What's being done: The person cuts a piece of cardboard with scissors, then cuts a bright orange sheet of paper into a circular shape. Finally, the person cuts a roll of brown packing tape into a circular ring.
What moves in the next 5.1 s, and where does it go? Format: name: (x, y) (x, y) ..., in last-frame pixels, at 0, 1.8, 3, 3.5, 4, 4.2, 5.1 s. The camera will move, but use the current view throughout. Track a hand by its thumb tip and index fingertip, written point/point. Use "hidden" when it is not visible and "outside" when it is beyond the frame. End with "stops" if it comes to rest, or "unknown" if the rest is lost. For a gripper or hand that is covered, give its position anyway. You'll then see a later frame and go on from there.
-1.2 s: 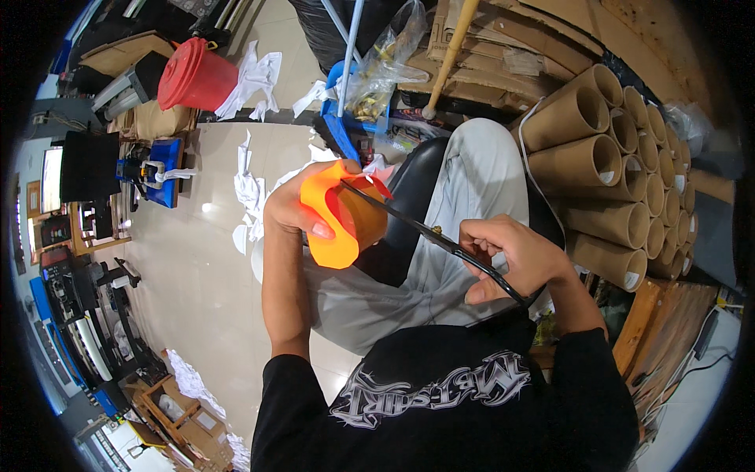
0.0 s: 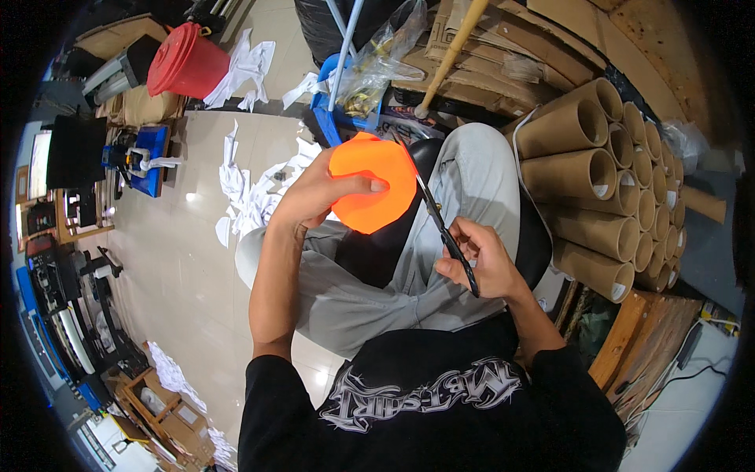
large black scissors: (439, 222) (463, 257) (455, 234) (452, 236) (463, 211) (479, 145) (448, 106)
roll of brown packing tape: hidden hidden hidden hidden hidden (377, 158) (396, 148)
bright orange paper sheet: (372, 183) (369, 227) (379, 227) (378, 240) (374, 230) (383, 186) (405, 173)
left hand: (377, 186)/(383, 158) (374, 248)/(398, 203) (381, 246)/(400, 213) (380, 255)/(400, 222) (378, 244)/(397, 207) (385, 200)/(382, 153) (394, 170)/(397, 151)
right hand: (431, 270)/(458, 255) (486, 309)/(495, 283) (473, 285)/(490, 261) (471, 282)/(490, 254) (468, 256)/(488, 241) (453, 206)/(469, 189) (414, 141)/(421, 124)

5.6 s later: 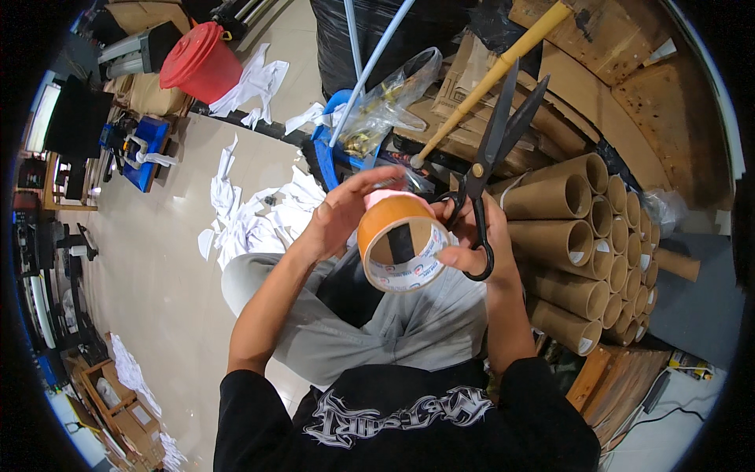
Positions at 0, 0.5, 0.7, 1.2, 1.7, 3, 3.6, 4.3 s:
large black scissors: (478, 175) (448, 175) (442, 173) (437, 161) (443, 261) (425, 252) (429, 249) (436, 256)
roll of brown packing tape: (402, 244) (401, 240) (399, 236) (398, 229) (352, 193) (357, 207) (364, 217) (372, 236)
bright orange paper sheet: (387, 196) (394, 206) (395, 201) (403, 192) (393, 173) (395, 187) (402, 197) (400, 211)
left hand: (324, 212)/(395, 172) (374, 268)/(401, 204) (374, 260)/(399, 199) (368, 237)/(394, 192) (312, 204)/(339, 164) (324, 220)/(346, 169) (333, 224)/(360, 175) (336, 245)/(373, 194)
right hand: (437, 254)/(443, 193) (428, 252)/(447, 212) (426, 249)/(441, 203) (425, 225)/(443, 191) (433, 318)/(442, 290) (422, 313)/(439, 287) (423, 302)/(452, 288) (433, 308)/(466, 290)

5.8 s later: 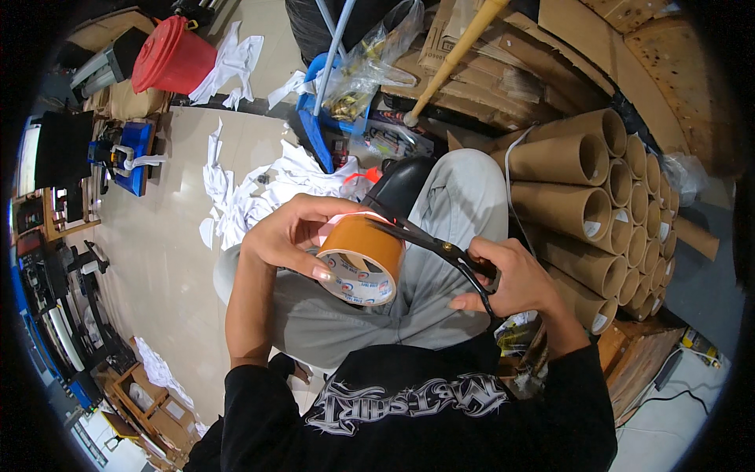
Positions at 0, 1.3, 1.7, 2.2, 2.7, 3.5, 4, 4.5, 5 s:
large black scissors: (446, 250) (442, 245) (455, 227) (433, 241) (444, 212) (459, 144) (397, 159) (339, 144) (460, 89)
roll of brown packing tape: (360, 261) (367, 268) (355, 231) (350, 230) (333, 167) (351, 192) (359, 222) (365, 212) (296, 135)
bright orange paper sheet: (356, 219) (348, 232) (364, 185) (368, 187) (373, 150) (354, 140) (365, 181) (377, 171) (311, 92)
left hand: (324, 284)/(371, 212) (332, 289)/(377, 228) (310, 261)/(356, 185) (308, 262)/(347, 180) (292, 193)/(314, 137) (327, 243)/(324, 136) (331, 257)/(340, 169) (339, 232)/(345, 169) (246, 163)/(273, 127)
right hand: (452, 308)/(486, 275) (455, 295)/(492, 267) (447, 294)/(476, 258) (432, 305)/(470, 274) (424, 269)/(448, 255) (389, 236)/(428, 166) (397, 238)/(410, 172) (387, 222)/(393, 153) (425, 161)/(436, 128)

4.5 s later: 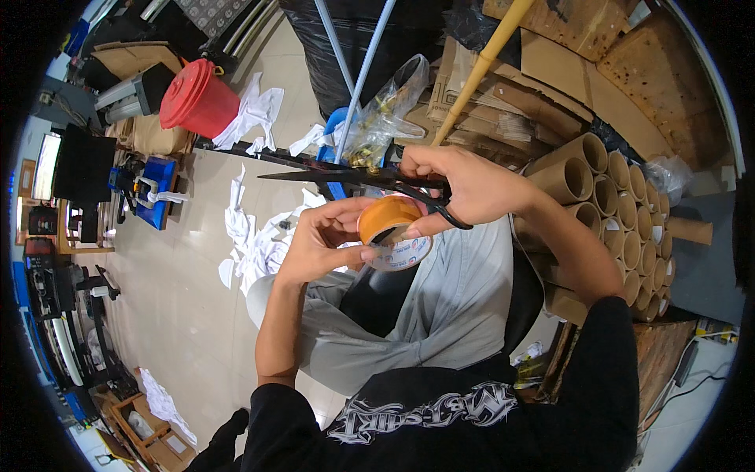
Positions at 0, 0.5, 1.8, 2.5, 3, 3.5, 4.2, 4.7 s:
large black scissors: (375, 178) (462, 134) (379, 226) (394, 243) (391, 243) (400, 237) (404, 239) (417, 263)
roll of brown packing tape: (394, 234) (337, 173) (327, 170) (307, 178) (325, 191) (338, 194) (340, 197) (338, 211)
bright orange paper sheet: (403, 201) (349, 138) (361, 149) (341, 156) (364, 168) (374, 174) (373, 173) (365, 176)
left hand: (372, 253)/(376, 202) (297, 191)/(316, 166) (297, 191)/(307, 168) (267, 196)/(281, 172) (279, 204)/(297, 173) (300, 206)/(316, 176) (304, 211)/(317, 176) (303, 222)/(319, 183)
right hand: (413, 238)/(416, 186) (440, 191)/(447, 166) (366, 266)/(391, 273) (383, 287)/(404, 286) (401, 293)/(400, 293) (393, 282)/(417, 276) (393, 276)/(425, 275) (420, 310)/(437, 294)

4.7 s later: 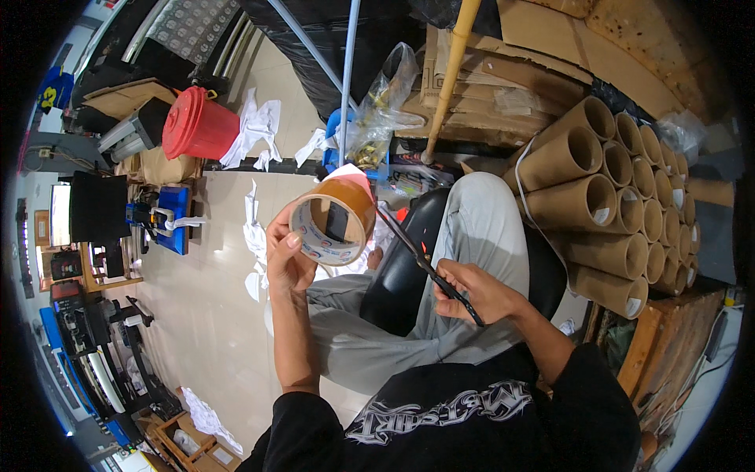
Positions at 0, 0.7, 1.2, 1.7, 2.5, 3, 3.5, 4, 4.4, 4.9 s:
large black scissors: (422, 262) (428, 247) (443, 246) (444, 255) (455, 255) (451, 250) (459, 251) (449, 247) (462, 251) (458, 252)
roll of brown packing tape: (333, 222) (356, 237) (355, 245) (371, 262) (380, 272) (380, 272) (371, 259) (367, 254) (383, 268) (386, 274)
bright orange paper sheet: (354, 182) (372, 198) (367, 204) (382, 223) (387, 237) (385, 237) (382, 226) (378, 215) (373, 236) (370, 245)
left hand: (296, 239)/(311, 195) (325, 255)/(331, 201) (321, 265)/(330, 207) (338, 285)/(348, 223) (348, 297)/(358, 235) (349, 297)/(360, 234) (341, 286)/(349, 222) (337, 281)/(343, 218) (350, 294)/(362, 232) (353, 299)/(366, 237)
right hand: (430, 310)/(447, 291) (429, 297)/(459, 277) (446, 298)/(475, 276) (458, 311)/(489, 278) (473, 304)/(499, 269) (468, 298)/(501, 265) (468, 303)/(496, 269) (456, 294)/(487, 272) (474, 303)/(504, 266) (474, 297)/(501, 267)

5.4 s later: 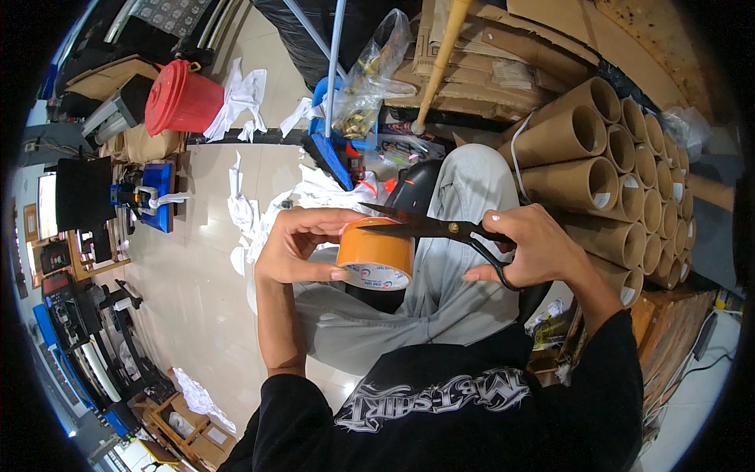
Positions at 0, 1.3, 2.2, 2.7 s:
large black scissors: (452, 229) (455, 225) (426, 218) (429, 215)
roll of brown packing tape: (375, 254) (341, 221) (346, 194) (341, 195)
bright orange paper sheet: (360, 221) (378, 184) (376, 157) (370, 156)
left hand: (344, 280)/(359, 216) (293, 238)/(319, 176) (306, 211)/(321, 162) (304, 214)/(317, 160)
right hand: (471, 280)/(502, 244) (461, 283)/(483, 249) (430, 279)/(460, 257) (425, 272)/(461, 253)

